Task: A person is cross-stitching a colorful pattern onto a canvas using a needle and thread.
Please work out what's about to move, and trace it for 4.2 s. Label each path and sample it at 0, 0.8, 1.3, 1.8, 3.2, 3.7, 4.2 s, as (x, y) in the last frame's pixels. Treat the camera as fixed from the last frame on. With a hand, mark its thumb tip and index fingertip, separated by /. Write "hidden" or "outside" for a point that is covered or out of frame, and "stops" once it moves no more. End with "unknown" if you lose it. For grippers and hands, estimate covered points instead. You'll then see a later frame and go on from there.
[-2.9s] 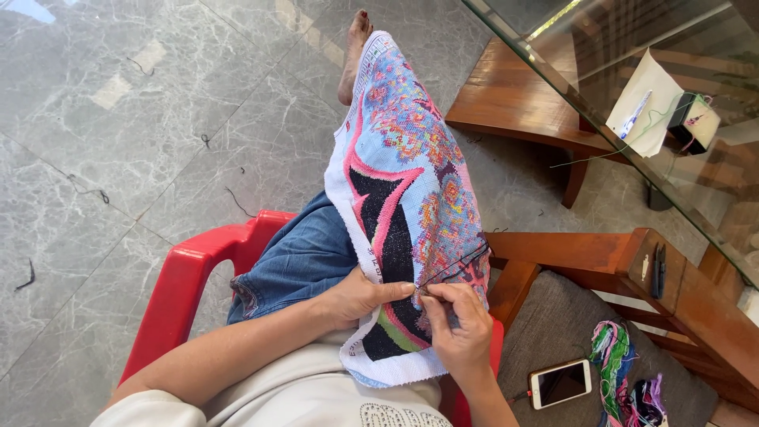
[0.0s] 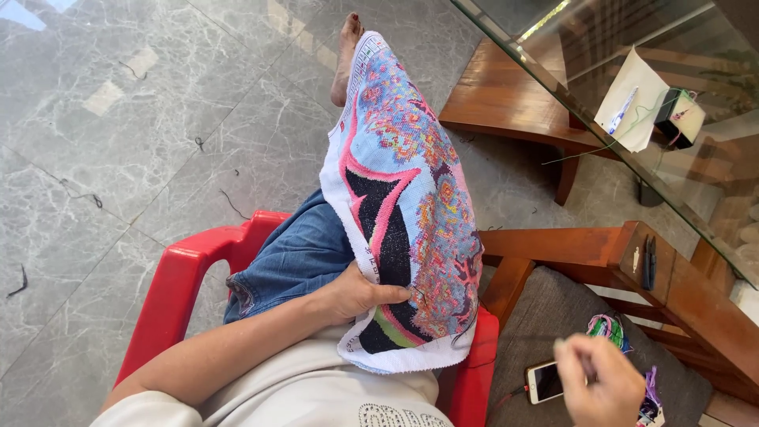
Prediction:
needle with dark thread: (557, 342) (421, 287) stops
left hand: (409, 296)/(414, 259) (407, 298)/(413, 267) (407, 299)/(414, 266) (407, 299)/(413, 266) (407, 303)/(417, 275) (408, 301)/(416, 271) (413, 294)/(415, 267)
right hand: (568, 348)/(563, 366) (431, 299)/(426, 287) (431, 295)/(424, 284) (433, 293)/(423, 284) (425, 301)/(424, 290) stops

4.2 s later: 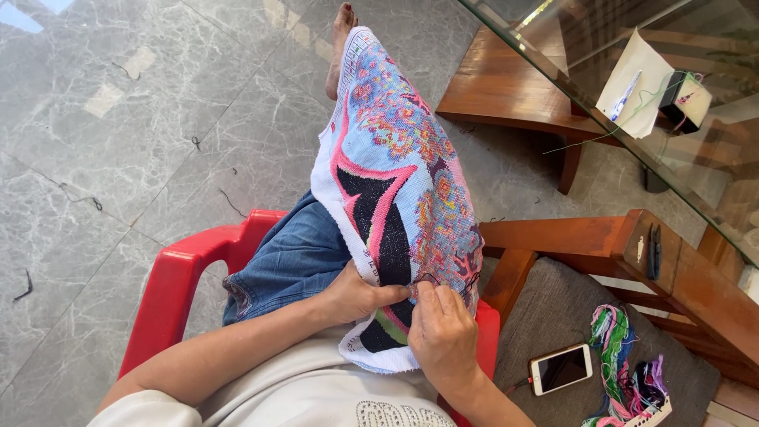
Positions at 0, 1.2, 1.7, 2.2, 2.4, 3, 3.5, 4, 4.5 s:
needle with dark thread: (415, 286) (417, 290) (417, 291) (418, 290) (417, 290) (416, 291) (420, 290) (413, 276) (492, 160)
left hand: (410, 290)/(413, 263) (409, 298)/(415, 267) (414, 295)/(417, 268) (411, 289)/(414, 264) (411, 290)/(421, 272) (411, 293)/(422, 281) (416, 301)/(418, 269) (405, 304)/(412, 266) (393, 304)/(398, 262)
right hand: (428, 294)/(422, 283) (432, 296)/(421, 291) (430, 294)/(426, 292) (423, 300)/(426, 290) (422, 302)/(425, 291) (421, 301)/(422, 289) (423, 298)/(428, 286) (449, 243)/(444, 246) (471, 207)/(452, 197)

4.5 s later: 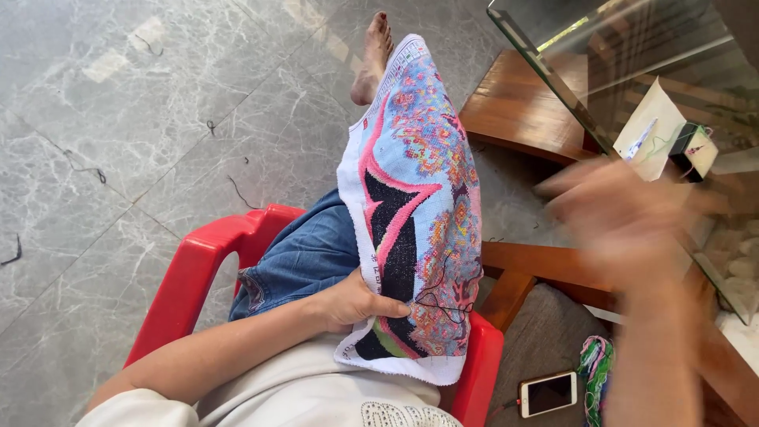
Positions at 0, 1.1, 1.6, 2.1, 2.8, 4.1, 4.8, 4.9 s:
needle with dark thread: (543, 192) hidden (415, 296) (447, 271) (455, 283) (436, 302) stops
left hand: (413, 315)/(420, 274) (418, 313)/(425, 271) (420, 313)/(427, 274) (419, 312)/(427, 273) (429, 307)/(430, 275) stops

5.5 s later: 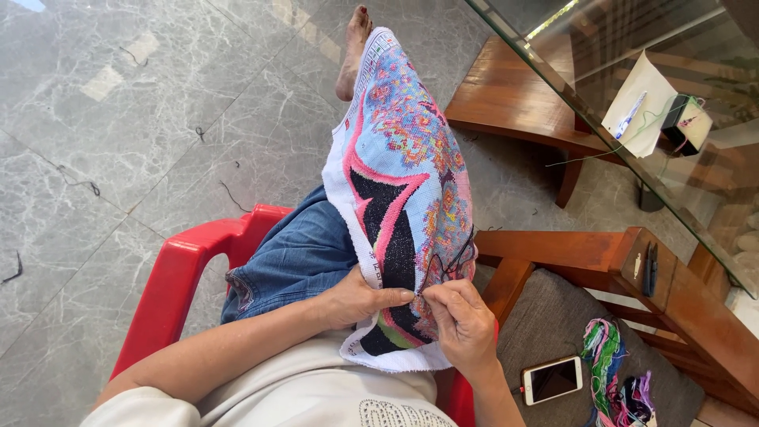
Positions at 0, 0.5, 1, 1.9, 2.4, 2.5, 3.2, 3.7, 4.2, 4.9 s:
needle with dark thread: (420, 294) (418, 295) (427, 289) (523, 338) (585, 369) (444, 328) (517, 335) (567, 340) (424, 297) (422, 297)
left hand: (413, 296)/(420, 273) (412, 297)/(420, 273) (416, 304)/(423, 275) (417, 304)/(420, 271) (418, 308)/(420, 274) (418, 311)/(419, 276) (409, 306)/(416, 272) stops

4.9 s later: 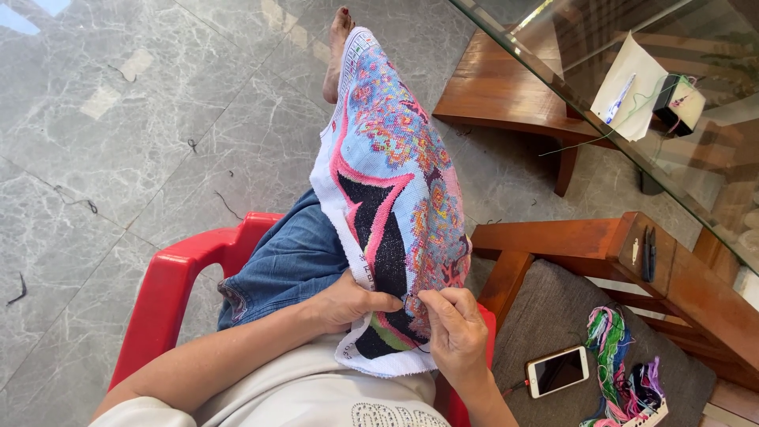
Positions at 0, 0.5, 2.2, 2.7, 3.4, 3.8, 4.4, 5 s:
needle with dark thread: (416, 295) (415, 295) (393, 293) (414, 266) (437, 238) hidden hidden (407, 287)
left hand: (404, 307)/(410, 279) (404, 306)/(408, 281) (406, 306)/(411, 269) (397, 307)/(401, 268) (401, 308)/(405, 265) (393, 305)/(400, 256) stops
right hand: (427, 302)/(422, 291) (432, 301)/(422, 294) (407, 291)/(400, 287) (656, 145)/(665, 106) (444, 234)/(444, 237) unknown

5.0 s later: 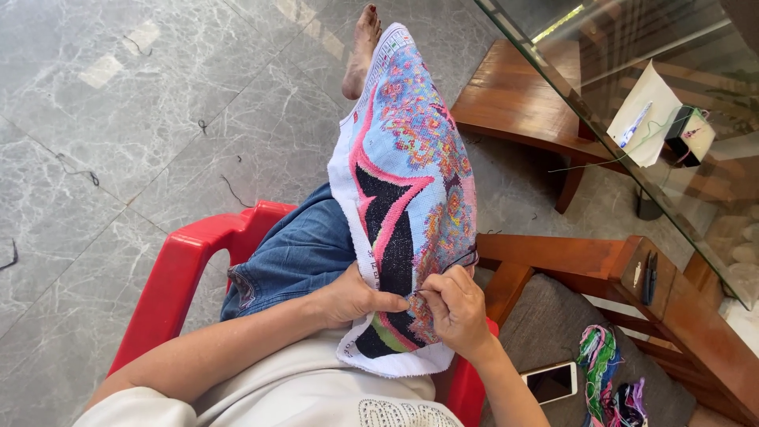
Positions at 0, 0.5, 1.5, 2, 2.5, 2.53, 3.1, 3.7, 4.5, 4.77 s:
needle with dark thread: (417, 293) (437, 302) (421, 299) (421, 299) (420, 298) (420, 298) (416, 298) (424, 303) (419, 297) (417, 296)
right hand: (425, 288)/(427, 288) (447, 309)/(441, 302) (430, 308)/(427, 296) (429, 306)/(425, 297) (429, 303)/(426, 296) (429, 303)/(426, 297) (423, 304)/(422, 301) (431, 305)/(431, 312) (426, 303)/(423, 298) (421, 303)/(423, 298)

